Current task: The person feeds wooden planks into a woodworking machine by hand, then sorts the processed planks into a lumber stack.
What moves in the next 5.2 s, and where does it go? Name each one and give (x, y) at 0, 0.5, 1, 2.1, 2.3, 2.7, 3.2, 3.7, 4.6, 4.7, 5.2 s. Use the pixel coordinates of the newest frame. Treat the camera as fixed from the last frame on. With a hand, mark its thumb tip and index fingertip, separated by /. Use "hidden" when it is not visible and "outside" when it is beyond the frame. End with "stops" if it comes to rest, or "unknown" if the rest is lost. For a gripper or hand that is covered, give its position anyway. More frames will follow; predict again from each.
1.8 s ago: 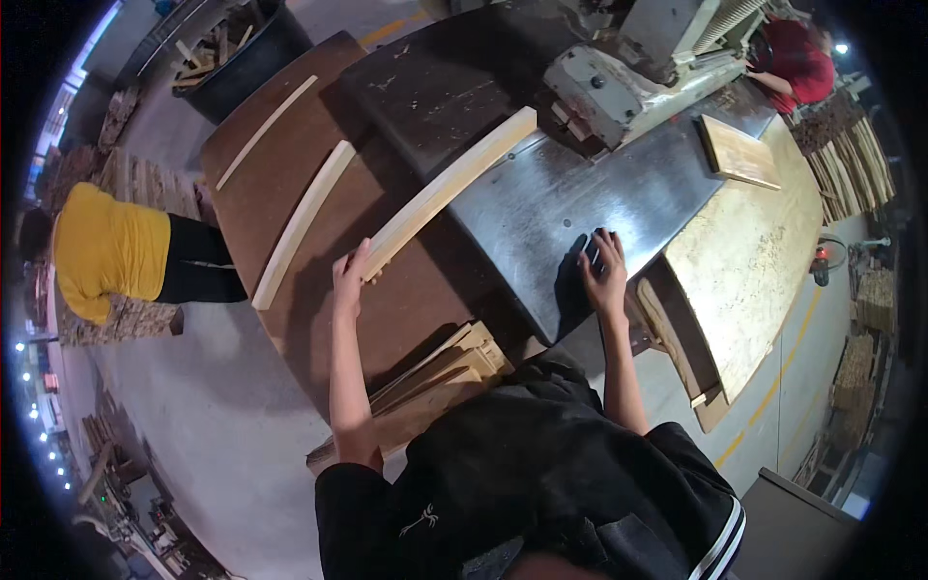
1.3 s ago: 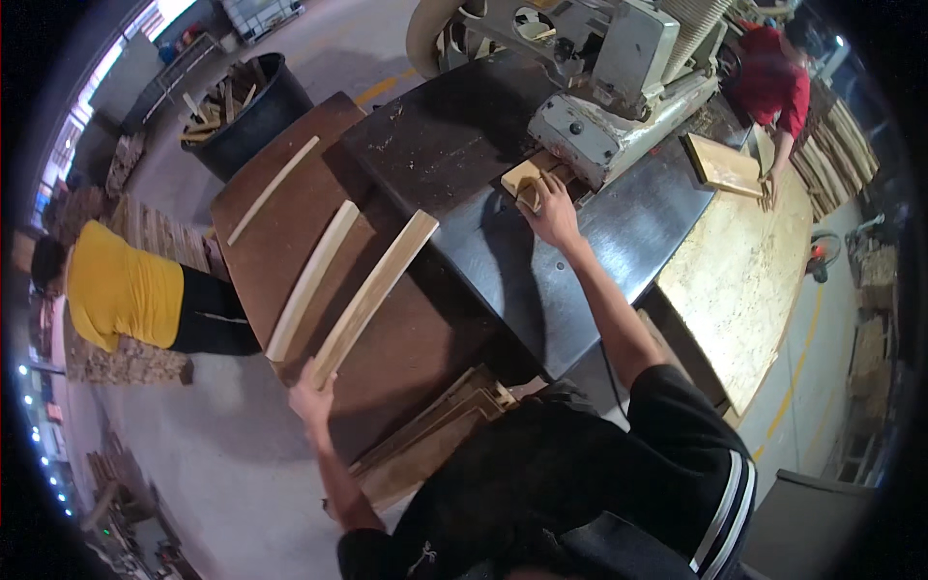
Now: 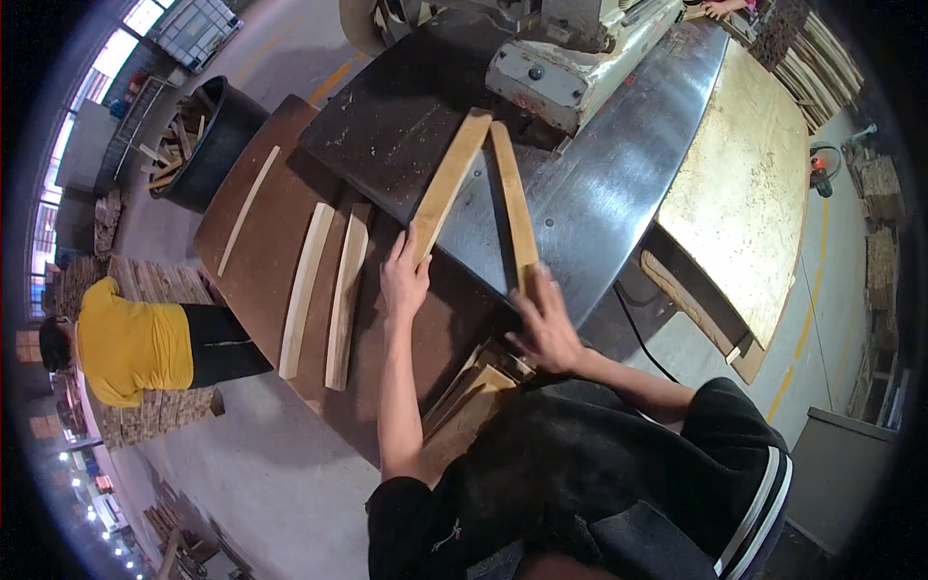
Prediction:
flat wooden strip: (450, 181) (419, 278) (423, 276) (355, 305) (376, 274) (344, 285) (331, 309) stops
narrow wooden strip: (516, 210) (515, 250) (520, 258) (538, 276) (483, 320) (419, 407) hidden hidden hidden hidden hidden
flat wooden strip: hidden hidden hidden (435, 199) (435, 199) (435, 199) (435, 199) (384, 237) (363, 305) stops
narrow wooden strip: hidden hidden hidden (454, 209) (454, 209) (454, 209) (454, 209) (403, 242) (405, 423) (417, 425) (451, 424)
left hand: (427, 257)/(412, 222) (406, 318)/(437, 300) (406, 311)/(437, 294) (361, 367)/(335, 355) (365, 340)/(328, 319) (325, 359)/(300, 340) (441, 457)/(415, 427) (456, 465)/(426, 436) (466, 467)/(411, 460) (464, 470)/(399, 474) (459, 471)/(398, 452)
right hand: (515, 331)/(516, 289) (552, 344)/(559, 289) (562, 349)/(566, 293) (625, 369)/(598, 316) (609, 364)/(569, 321) (539, 373)/(474, 357) (468, 391)/(420, 361) (415, 261)/(386, 212) (411, 431)/(378, 430) (420, 448)/(391, 447) (418, 461)/(415, 451)

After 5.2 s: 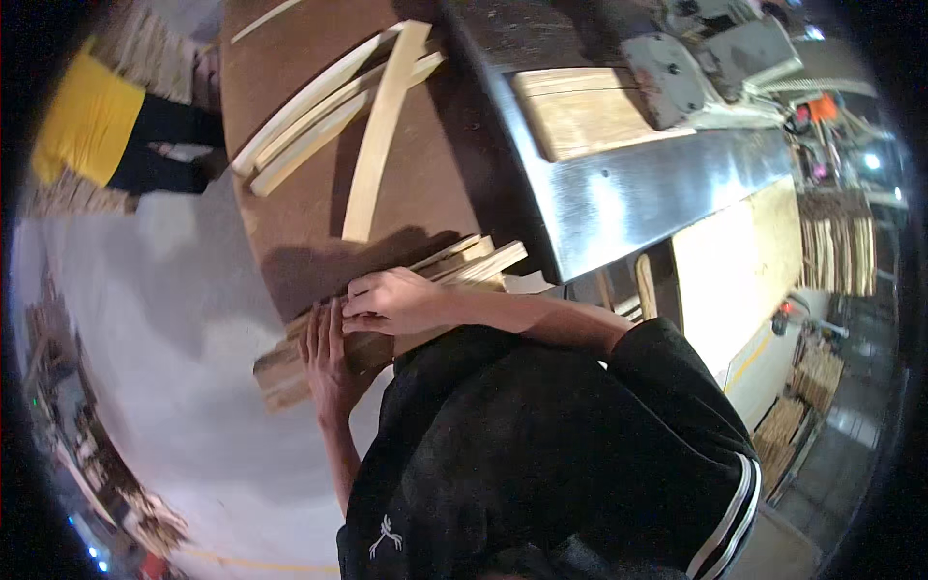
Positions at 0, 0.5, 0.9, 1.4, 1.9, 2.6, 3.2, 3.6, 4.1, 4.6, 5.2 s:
narrow wooden strip: (428, 294) (409, 308) (409, 308) (409, 308) hidden hidden hidden hidden hidden hidden hidden
bundle of wooden strips: (384, 331) (384, 331) (384, 331) (384, 331) (384, 331) (369, 324) (319, 411) (276, 463) (197, 485) (147, 482) (109, 475)
medium wooden board: (594, 122) (579, 124) (597, 170) (642, 189) (737, 188) hidden hidden hidden hidden hidden hidden
left hand: (385, 360)/(336, 302) (363, 366)/(339, 325) (388, 350)/(365, 293) (390, 364)/(368, 311) (352, 406)/(334, 409) (362, 344)/(362, 329) (332, 416)/(323, 397) (287, 481)/(279, 460) (213, 494)/(216, 482) (149, 491)/(154, 482) (116, 481)/(118, 477)
right hand: (358, 323)/(357, 310) (491, 152)/(519, 88) (490, 197)/(535, 136) (566, 203)/(610, 156) (365, 254)/(355, 234) (386, 296)/(371, 289) (327, 424)/(306, 391) (266, 465)/(248, 438) (180, 492)/(173, 467) (135, 478)/(138, 463) (103, 475)/(100, 460)

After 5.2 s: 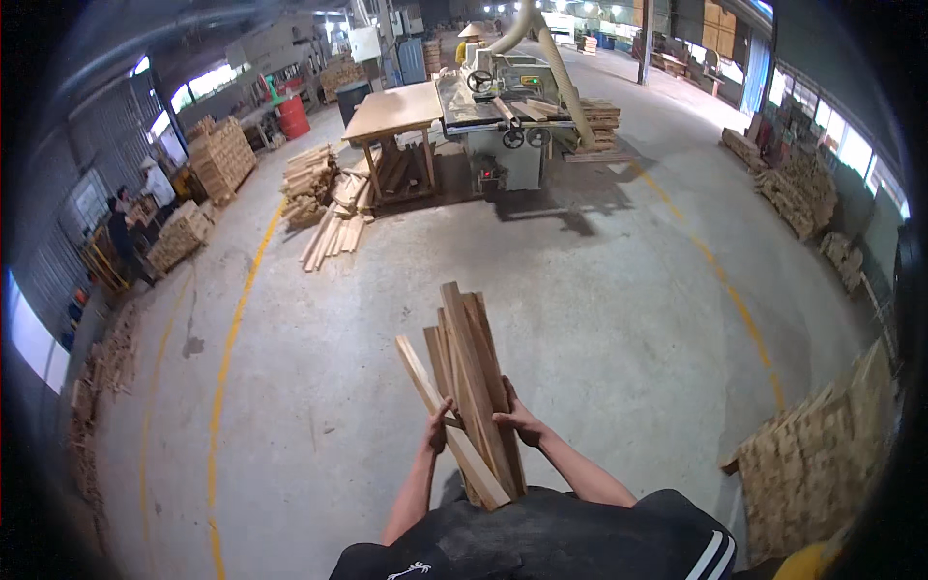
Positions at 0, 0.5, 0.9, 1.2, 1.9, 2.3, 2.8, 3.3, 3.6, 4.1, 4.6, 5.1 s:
bundle of wooden strips: (468, 394) (443, 256) (422, 198) (418, 159) (417, 113) (429, 112) (431, 112) (431, 112) (431, 112) hidden hidden hidden
left hand: (447, 401)/(452, 407) (433, 254)/(439, 263) (413, 203)/(421, 211) (410, 160)/(417, 167) (413, 108)/(415, 115) (426, 113)/(416, 109) (419, 115)/(410, 111) (426, 107)/(412, 106) (477, 101)/(477, 95) (502, 213)/(494, 224) (578, 289)/(574, 290) (658, 395)/(652, 398)
right hand: (488, 416)/(502, 376) (460, 260)/(465, 261) (431, 193)/(438, 195) (427, 155)/(430, 158) (424, 105)/(423, 115) (443, 107)/(449, 104) (519, 90)/(523, 91) (532, 95)/(534, 96) (519, 168)/(525, 176) (481, 258)/(482, 273) (460, 337)/(460, 341) (511, 368)/(514, 366)

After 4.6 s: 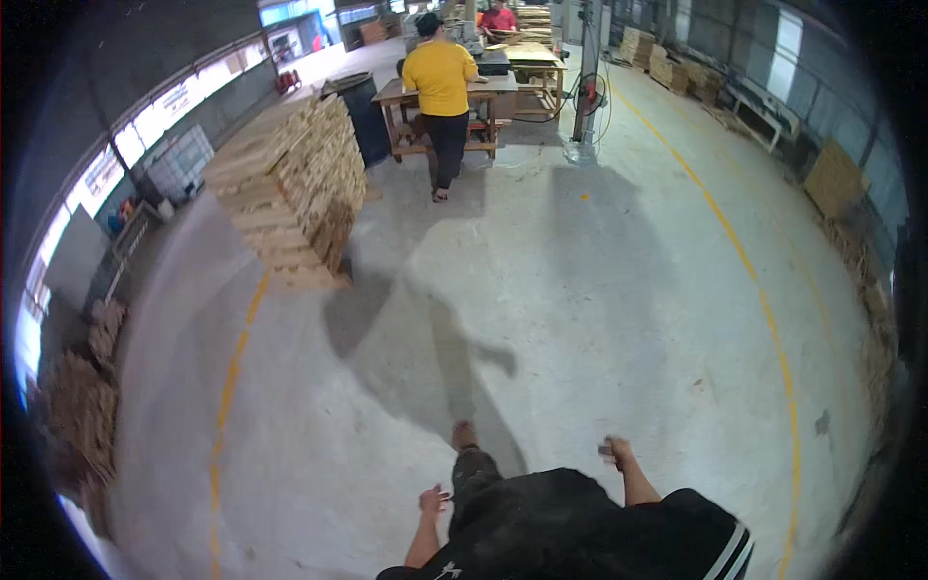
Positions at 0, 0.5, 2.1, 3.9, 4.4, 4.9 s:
left hand: (440, 482)/(442, 487) (419, 313)/(421, 320) (475, 157)/(475, 162) (530, 117)/(531, 122) (531, 118)/(524, 121) (544, 126)/(538, 132)
right hand: (607, 437)/(603, 439) (550, 407)/(544, 416) (549, 172)/(546, 175) (563, 120)/(564, 124) (530, 104)/(533, 106) (529, 107)/(533, 109)

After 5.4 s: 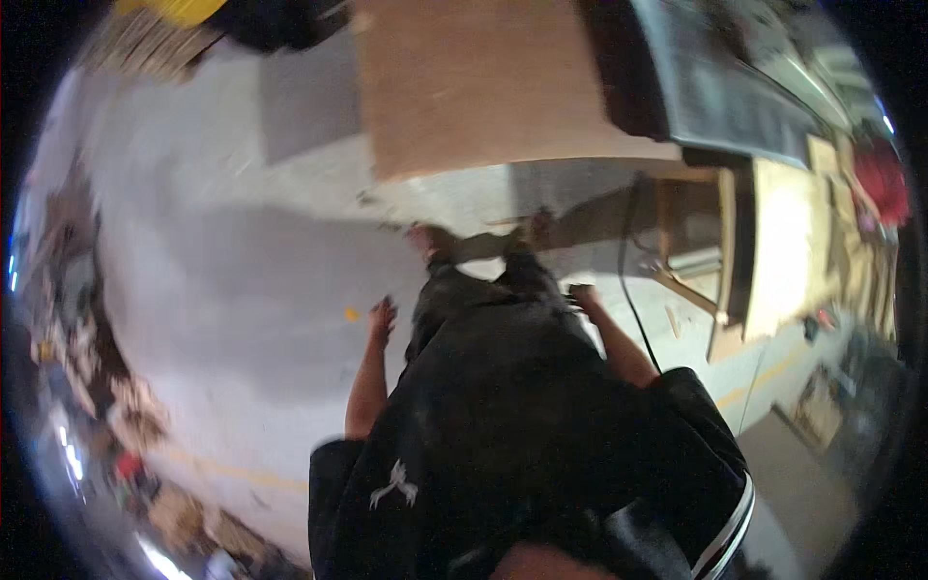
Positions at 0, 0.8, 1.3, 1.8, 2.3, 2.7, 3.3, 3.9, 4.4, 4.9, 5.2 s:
left hand: (389, 296)/(394, 303) (518, 205)/(526, 203) (463, 244)/(470, 235) (464, 254)/(463, 242) (464, 238)/(455, 225) (431, 234)/(430, 230) (446, 227)/(442, 240) (440, 234)/(444, 236) (451, 245)/(432, 231) (449, 231)/(445, 228) (438, 231)/(445, 235)
right hand: (564, 285)/(558, 292) (510, 256)/(514, 255) (518, 235)/(520, 234) (527, 236)/(529, 228) (526, 239)/(524, 231) (522, 224)/(519, 219) (512, 211)/(508, 204) (519, 230)/(504, 228) (533, 221)/(530, 224) (529, 234)/(529, 226) (526, 236)/(529, 236)

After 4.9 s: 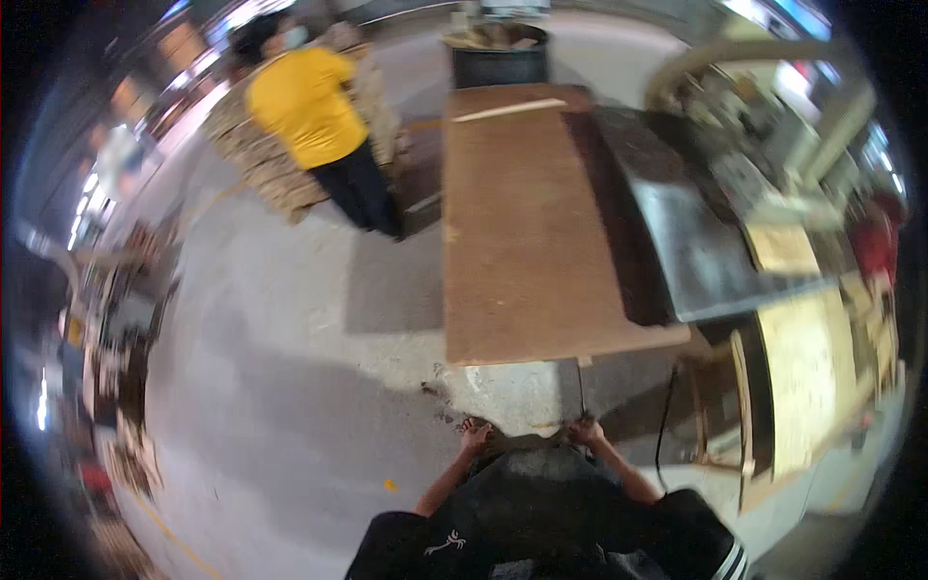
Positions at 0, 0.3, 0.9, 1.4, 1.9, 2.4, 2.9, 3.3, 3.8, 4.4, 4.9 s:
wide knotted wooden board: (783, 248) (783, 248) (783, 248) (783, 248) (703, 236) (722, 258) (708, 265) (645, 249) (612, 284) (664, 323) (770, 290)
left hand: (486, 427)/(483, 426) (477, 426)/(482, 431) (494, 431)/(482, 428) (432, 364)/(464, 347) (439, 361)/(455, 372) (440, 358)/(450, 371) (438, 401)/(449, 399) (404, 453)/(414, 447) (444, 383)/(456, 386) (473, 387)/(471, 385) (491, 383)/(478, 378)
right hand: (558, 433)/(557, 427) (554, 434)/(557, 435) (564, 428)/(560, 428) (540, 412)/(542, 409) (606, 266)/(634, 247) (589, 279)/(625, 252) (565, 322)/(602, 292) (596, 319)/(633, 320) (608, 326)/(592, 335) (689, 371)/(671, 368) (766, 293)/(770, 302)

